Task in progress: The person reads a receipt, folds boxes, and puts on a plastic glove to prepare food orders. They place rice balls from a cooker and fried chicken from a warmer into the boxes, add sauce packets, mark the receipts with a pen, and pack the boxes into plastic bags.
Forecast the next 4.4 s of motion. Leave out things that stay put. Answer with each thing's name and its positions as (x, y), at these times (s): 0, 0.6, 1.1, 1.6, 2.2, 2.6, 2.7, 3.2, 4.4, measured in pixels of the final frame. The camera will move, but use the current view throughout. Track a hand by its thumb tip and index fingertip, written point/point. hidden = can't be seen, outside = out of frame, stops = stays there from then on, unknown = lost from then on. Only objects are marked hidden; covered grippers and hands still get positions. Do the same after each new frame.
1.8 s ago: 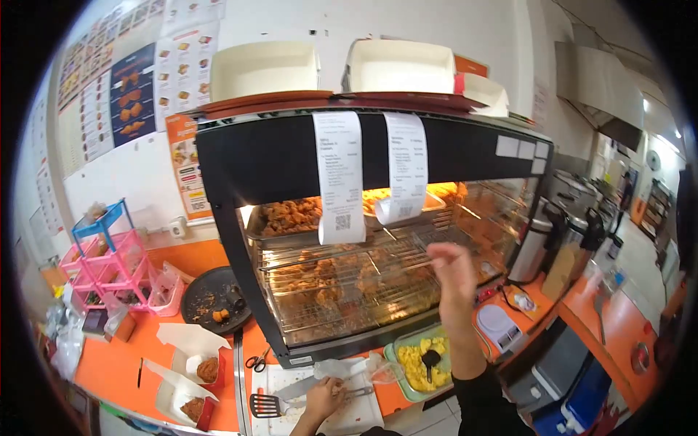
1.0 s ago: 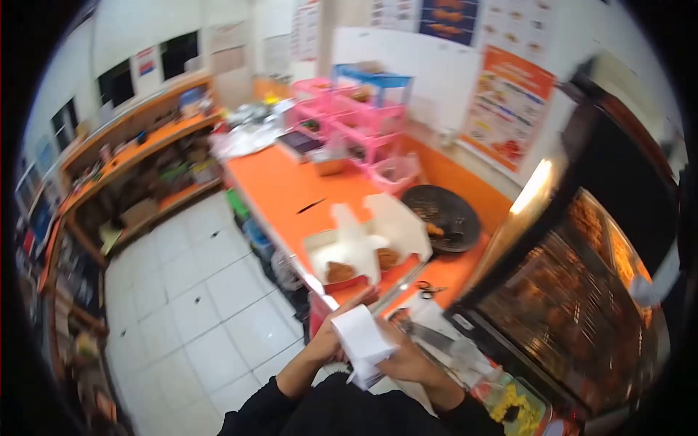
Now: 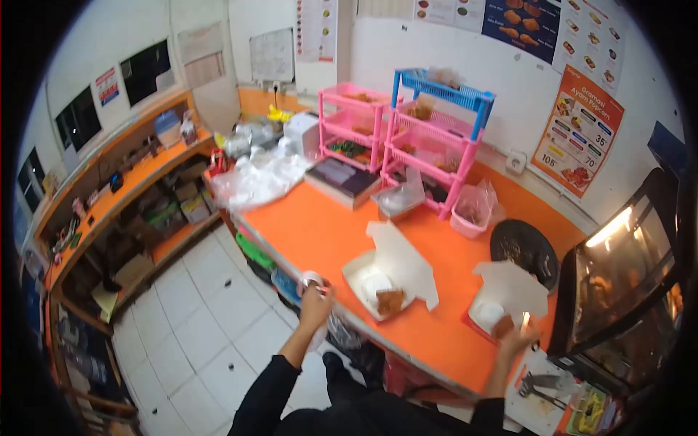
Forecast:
long white order receipt: (313, 300) (306, 214) (282, 141) (293, 140) (301, 129) (293, 131) (287, 131) (275, 153) (310, 161)
paper meal box with chicken and rice: (499, 312) (446, 312) (399, 275) stops
orange sauce packet: hidden hidden hidden hidden hidden (411, 110) (410, 108) (402, 127) (334, 203)
yellow sauce packet: hidden hidden hidden hidden hidden (419, 120) (421, 117) (407, 135) (366, 236)
left hand: (335, 286)/(326, 280) (319, 247)/(315, 240) (277, 177)/(285, 182) (290, 176)/(295, 183) (298, 173)/(301, 178) (288, 177)/(291, 181) (285, 179)/(289, 181) (279, 198)/(282, 200) (330, 201)/(332, 197)
right hand: (522, 320)/(529, 317) (476, 309)/(473, 308) (419, 142)/(420, 143) (408, 115)/(411, 114) (405, 118)/(404, 113) (406, 108)/(409, 102) (414, 104)/(417, 98) (400, 115)/(403, 120) (345, 191)/(346, 193)

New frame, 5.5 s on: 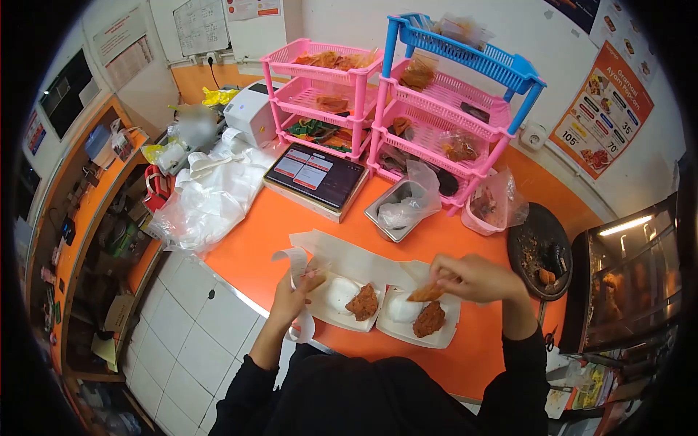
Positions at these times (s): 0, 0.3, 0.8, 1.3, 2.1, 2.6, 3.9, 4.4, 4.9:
long white order receipt: (298, 286) (297, 302) (272, 288) (254, 294) (261, 284) (211, 296) (268, 316) (325, 319) (301, 365)
paper meal box with chicken and rice: (346, 298) (346, 298) (346, 298) (301, 278) (319, 272) stops
orange sauce packet: (313, 280) (321, 280) (293, 269) stops
yellow sauce packet: (424, 292) (401, 306) (398, 305) (385, 306) stops
black pen: (352, 258) (352, 258) (352, 258) (352, 258) hidden hidden (513, 278) (360, 318) (415, 368)
left hand: (312, 270)/(313, 271) (321, 288)/(317, 277) (290, 279)/(283, 272) (256, 270)/(252, 270) (268, 271)/(262, 267) (164, 277)/(205, 241) (239, 315)/(300, 290) (322, 342)/(328, 333) (275, 322)/(279, 311)
right hand: (442, 281)/(439, 274) (409, 306)/(400, 299) (421, 303)/(412, 292) (450, 284)/(448, 278) (433, 253)/(430, 246) (387, 273)/(377, 273) (539, 264)/(528, 279) (326, 327)/(316, 320) (381, 395)/(373, 390)

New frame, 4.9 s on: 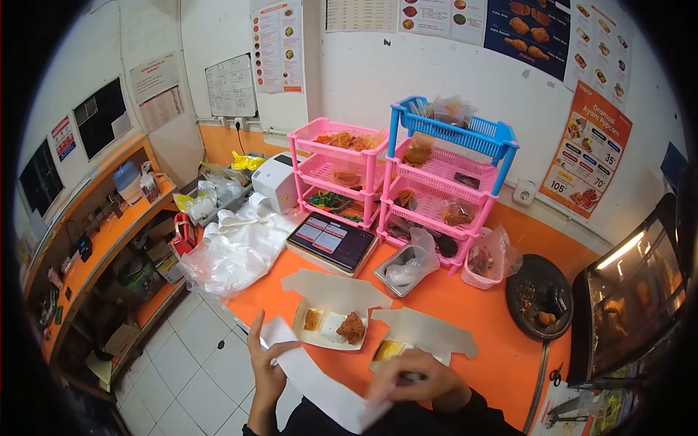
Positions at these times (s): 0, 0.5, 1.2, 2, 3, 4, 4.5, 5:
long white order receipt: (316, 381) (347, 371) (295, 333) (280, 322) (220, 276) (239, 245) (286, 285) (276, 277)
black pen: (411, 377) (374, 336) (343, 355) (333, 352) (243, 283) (234, 278) (278, 303) (269, 287)
left hand: (294, 353)/(299, 342) (340, 353)/(343, 344) (288, 311)/(279, 302) (249, 298)/(268, 285) (196, 250)/(227, 241) (235, 216)/(262, 224) (288, 274)/(291, 277) (300, 287)/(300, 276)
right hand: (383, 399)/(376, 394) (346, 344)/(341, 334) (319, 370)/(323, 340) (309, 360)/(309, 352) (277, 264)/(254, 282) (235, 281)/(236, 275) (276, 309)/(279, 297) (378, 295)/(388, 281)

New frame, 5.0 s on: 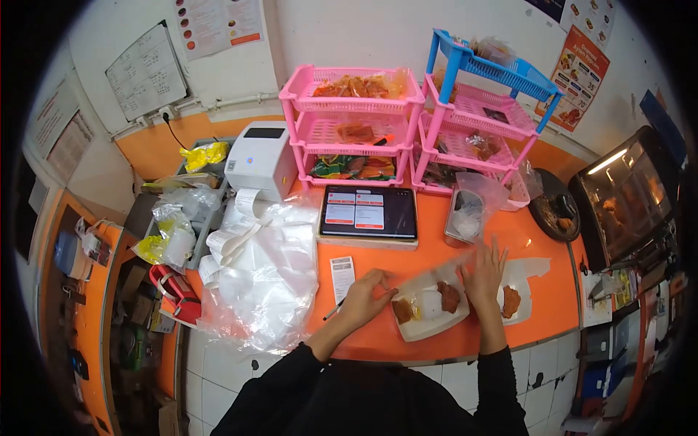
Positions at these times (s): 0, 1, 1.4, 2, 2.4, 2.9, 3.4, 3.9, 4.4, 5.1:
paper meal box with chicken and rice: (431, 303) (407, 311) (407, 311) (408, 317) (403, 318) (409, 311) stops
strip of white printed labels: (246, 205) (246, 205) (246, 205) (246, 205) (246, 205) (249, 207) (247, 224) (250, 220) (249, 224) (248, 209)
small white sticker label: hidden hidden hidden hidden hidden hidden hidden hidden (247, 217) (342, 284)
left hand: (395, 290)/(387, 277) (387, 278)/(391, 275) (381, 334)/(390, 315) (380, 327)/(380, 302) (373, 330)/(372, 302) (240, 220)/(229, 214) (237, 220)/(238, 216) (244, 218)/(245, 212) (241, 217)/(242, 214) (334, 282)/(327, 262)
right hand: (473, 257)/(482, 241) (453, 279)/(450, 279) (433, 337)/(434, 317) (439, 334)/(442, 308) (428, 341)/(437, 316) (351, 253)/(348, 240) (252, 222)/(252, 210) (253, 218)/(254, 208) (250, 222)/(252, 217) (348, 287)/(353, 273)

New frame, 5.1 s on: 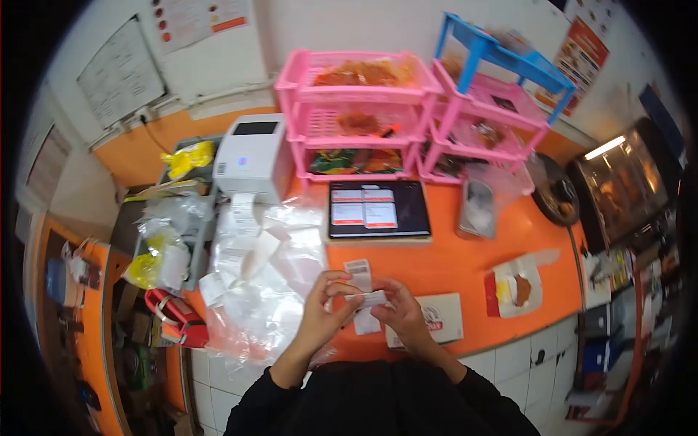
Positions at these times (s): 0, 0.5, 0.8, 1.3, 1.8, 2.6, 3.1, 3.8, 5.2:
paper meal box with chicken and rice: (515, 289) (515, 289) (515, 289) (515, 289) (509, 290) (442, 314) (445, 315) (448, 316) (435, 318)
small white sticker label: (369, 299) (421, 352) (420, 345) hidden hidden hidden hidden hidden hidden
left hand: (360, 298)/(349, 276) (415, 341)/(430, 305) (412, 347)/(427, 306) (422, 342)/(427, 305) (495, 305)/(479, 299) (393, 316)/(376, 314) (416, 271)/(405, 260) (415, 283)/(415, 276) (409, 357)/(407, 337)
right hand: (376, 302)/(378, 284) (428, 347)/(421, 348) (429, 337)/(422, 341) (429, 342)/(429, 345) (535, 294)/(534, 292) (498, 303)/(504, 299) (490, 257)/(480, 264) (482, 277)/(476, 275) (463, 338)/(467, 325)

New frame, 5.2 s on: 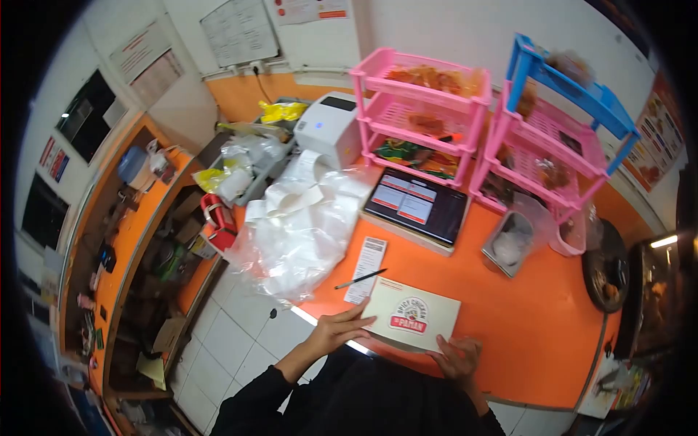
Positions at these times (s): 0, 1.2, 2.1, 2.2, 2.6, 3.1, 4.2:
strip of white printed labels: (308, 171) (297, 185) stops
left hand: (365, 336)/(373, 315) (284, 201)/(291, 183) (280, 208)/(280, 186) (279, 209)/(279, 187) (278, 211)/(280, 187) (292, 182)/(291, 165) (292, 189)/(289, 164)
right hand: (427, 354)/(435, 341) (298, 202)/(306, 193) (293, 200)/(296, 195) (292, 201)/(294, 196) (295, 202)/(305, 188) (303, 172)/(310, 161) (301, 177)/(304, 171)

